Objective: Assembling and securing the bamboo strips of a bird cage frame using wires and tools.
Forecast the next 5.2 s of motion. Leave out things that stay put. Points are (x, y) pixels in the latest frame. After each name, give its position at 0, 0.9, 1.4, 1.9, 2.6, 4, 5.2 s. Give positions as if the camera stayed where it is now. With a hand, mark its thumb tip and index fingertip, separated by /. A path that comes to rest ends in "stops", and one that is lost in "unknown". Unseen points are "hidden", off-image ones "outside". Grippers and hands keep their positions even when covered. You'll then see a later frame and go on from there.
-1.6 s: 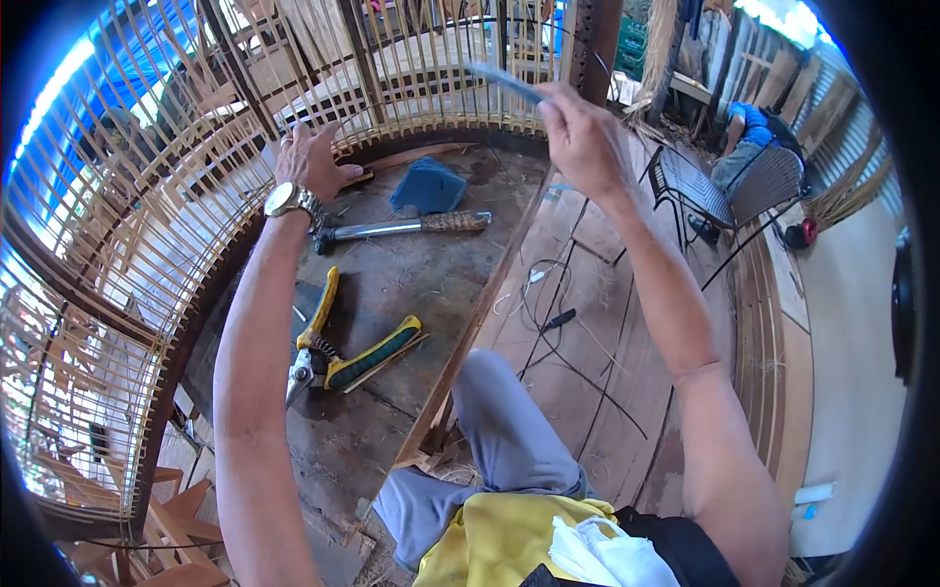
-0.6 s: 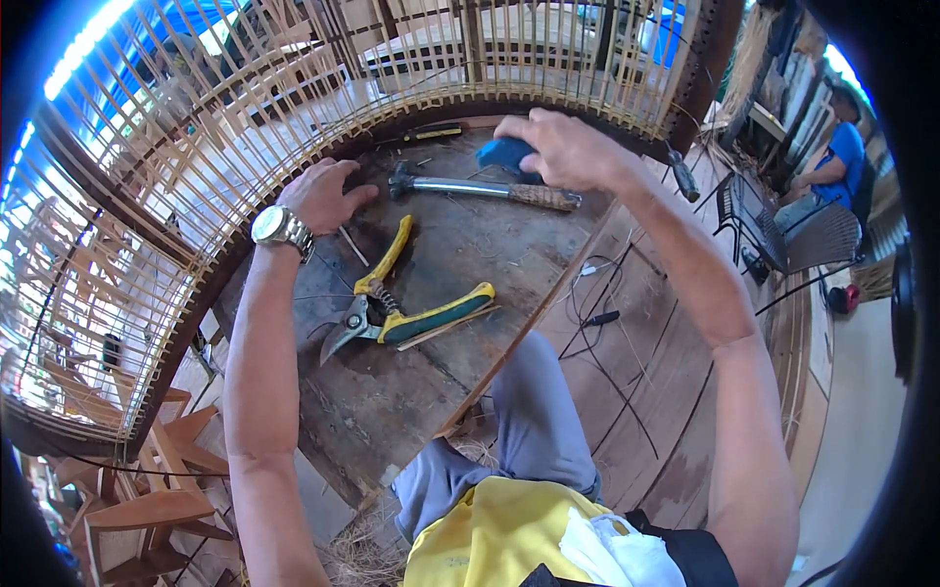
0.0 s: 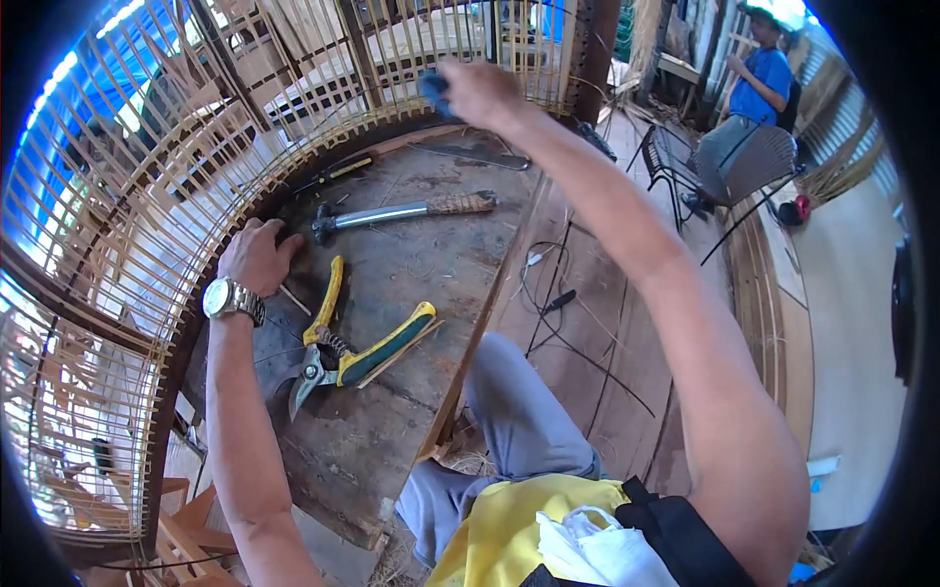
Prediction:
flat metal knife: (470, 154) (470, 154) hidden hidden (443, 58) (279, 148) (369, 76)
blue cloth pad: (435, 92) (501, 78) (316, 189) stops
left hand: (294, 238)/(277, 225) (298, 233)/(280, 227) (261, 193)/(251, 178) (280, 203)/(270, 190) (343, 183)/(337, 160) (291, 207)/(270, 196) (290, 211)/(272, 200)
right hand: (441, 98)/(435, 84) (511, 97)/(496, 60) (404, 118)/(411, 82) (494, 157)/(506, 134) (474, 94)/(474, 90) (343, 137)/(337, 123) (406, 96)/(401, 90)

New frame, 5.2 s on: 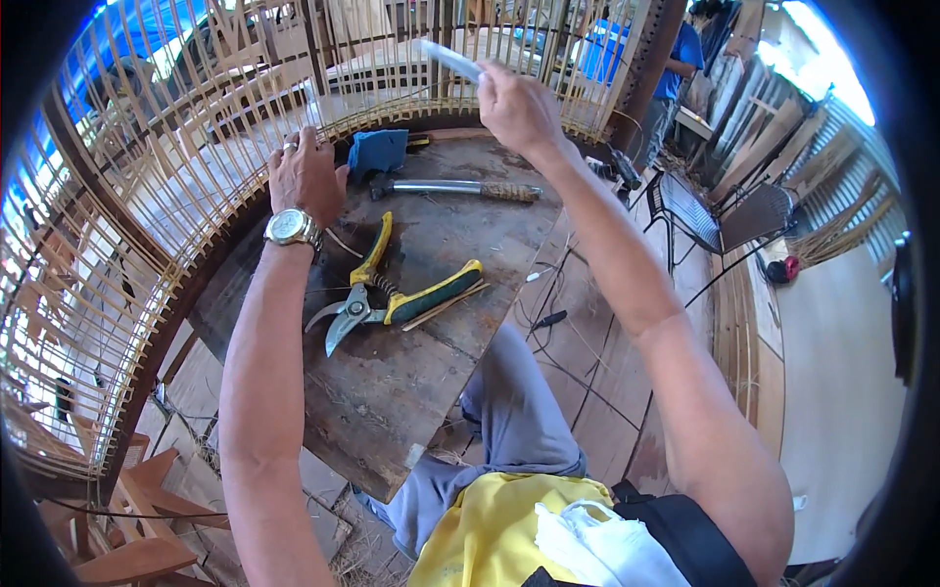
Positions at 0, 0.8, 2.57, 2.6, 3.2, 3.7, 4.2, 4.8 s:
flat metal knife: (464, 66) (511, 96) (642, 129) (642, 129) (634, 125) (635, 124) (633, 131) (630, 137)
left hand: (342, 169)/(326, 155) (340, 167)/(324, 151) (483, 115)/(478, 82) (483, 115)/(478, 82) (530, 132)/(526, 97) (551, 138)/(543, 100) (551, 139)/(549, 104) (580, 153)/(580, 121)
right hand: (478, 93)/(471, 88) (536, 93)/(532, 86) (619, 129)/(627, 123) (619, 130)/(626, 123) (615, 131)/(627, 124) (616, 114)/(620, 117) (609, 128)/(616, 126) (607, 141)/(611, 119)

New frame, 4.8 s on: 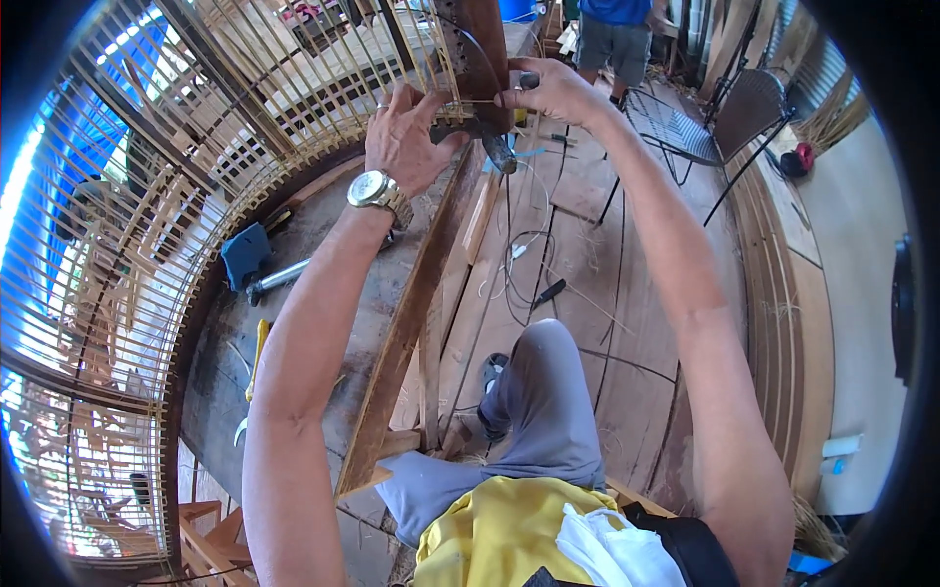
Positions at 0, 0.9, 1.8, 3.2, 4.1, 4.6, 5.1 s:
flat metal knife: (527, 81) (546, 65) (432, 112) (389, 146) (351, 152) (348, 146) (321, 160)
left hand: (460, 136)/(444, 97) (422, 151)/(408, 94) (364, 181)/(357, 168) (348, 160)/(339, 128) (318, 183)/(291, 139) (314, 193)/(293, 145) (288, 203)/(260, 170)
right hand: (495, 102)/(499, 68) (530, 72)/(548, 55) (377, 139)/(377, 137) (358, 137)/(352, 125) (322, 154)/(307, 140) (321, 154)/(307, 142) (288, 163)/(277, 149)

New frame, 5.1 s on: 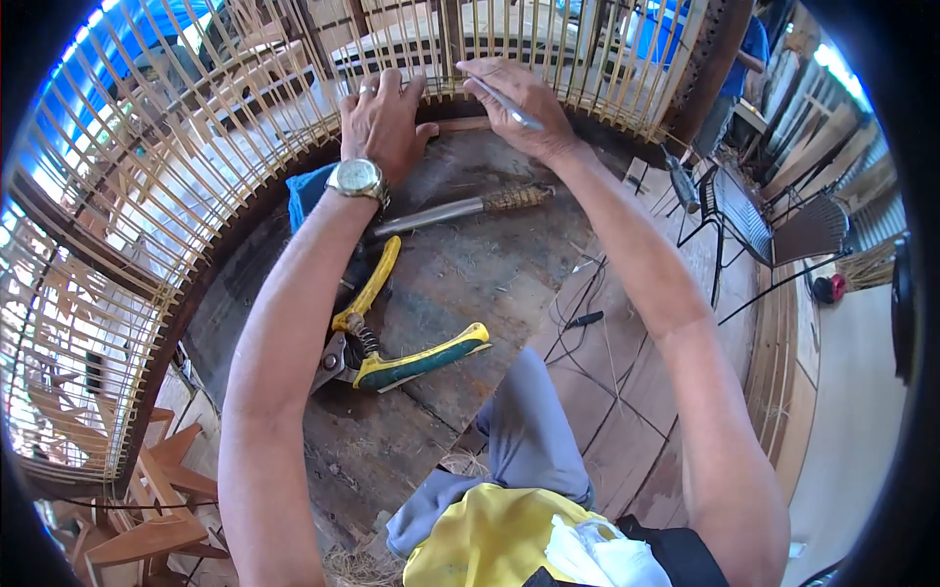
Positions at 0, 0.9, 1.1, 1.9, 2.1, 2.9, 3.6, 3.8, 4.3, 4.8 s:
flat metal knife: (504, 101) (504, 84) (528, 79) (506, 88) (498, 113) (475, 57) (448, 132) (454, 98) (449, 118) (426, 133)
left hand: (429, 125)/(417, 77) (432, 126)/(422, 71) (435, 126)/(424, 71) (431, 127)/(421, 72) (430, 127)/(421, 75) (401, 140)/(387, 74) (386, 148)/(340, 111) (389, 150)/(341, 109) (393, 149)/(343, 101) (397, 152)/(347, 99)
right hand: (467, 86)/(461, 64) (467, 87)/(463, 73) (488, 72)/(480, 57) (469, 83)/(462, 63) (463, 95)/(447, 74) (435, 71)/(428, 56) (428, 110)/(404, 87) (432, 100)/(408, 79) (420, 107)/(401, 88) (417, 113)/(386, 97)

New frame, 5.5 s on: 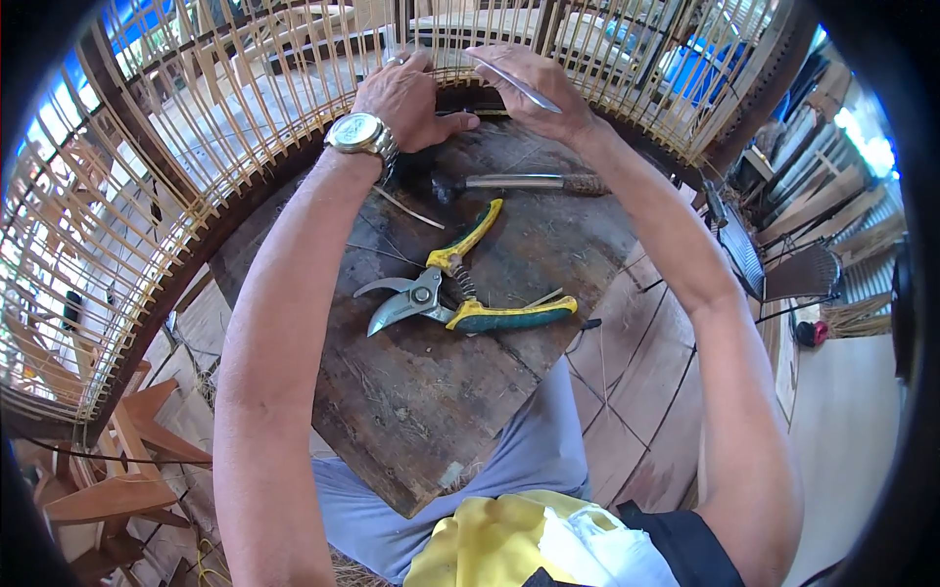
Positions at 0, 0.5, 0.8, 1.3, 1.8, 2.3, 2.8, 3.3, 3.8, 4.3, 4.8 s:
flat metal knife: (514, 82) (507, 76) (481, 114) (494, 100) (471, 79) (474, 100) (501, 82) (482, 96) (503, 76) (435, 101) (660, 93)
left hand: (474, 126)/(421, 95) (432, 50)/(404, 33) (395, 31)/(375, 16) (396, 97)/(371, 115) (403, 109)/(374, 133) (404, 109)/(377, 131) (402, 106)/(374, 133) (403, 106)/(374, 133) (401, 107)/(374, 131) (405, 110)/(388, 126) (403, 109)/(383, 119)
right hand: (479, 80)/(471, 59) (471, 72)/(459, 51) (451, 93)/(438, 69) (457, 87)/(444, 65) (447, 80)/(441, 63) (446, 91)/(435, 70) (462, 79)/(453, 62) (449, 81)/(445, 73) (460, 72)/(452, 55) (403, 90)/(374, 58) (633, 84)/(627, 84)

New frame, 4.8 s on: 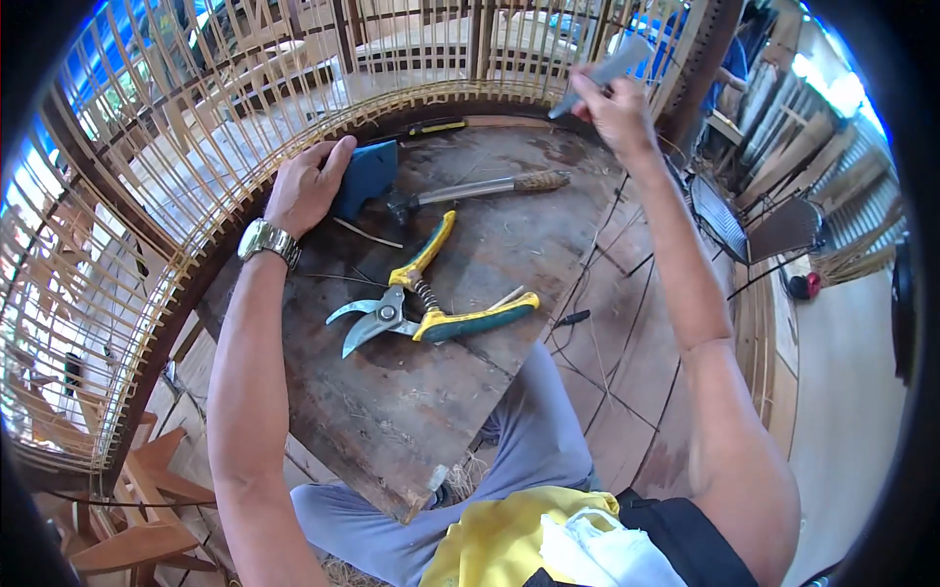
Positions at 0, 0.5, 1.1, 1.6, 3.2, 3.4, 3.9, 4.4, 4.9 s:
flat metal knife: (599, 78) (622, 133) (588, 76) (572, 71) (571, 90) (570, 89) (555, 88) (558, 94) (559, 74)
right hand: (571, 74)/(566, 75) (614, 121)/(610, 122) (567, 75)/(562, 67) (546, 75)/(545, 69) (542, 89)/(537, 72) (539, 90)/(535, 77) (534, 93)/(533, 82) (529, 91)/(525, 76) (528, 75)/(525, 65)

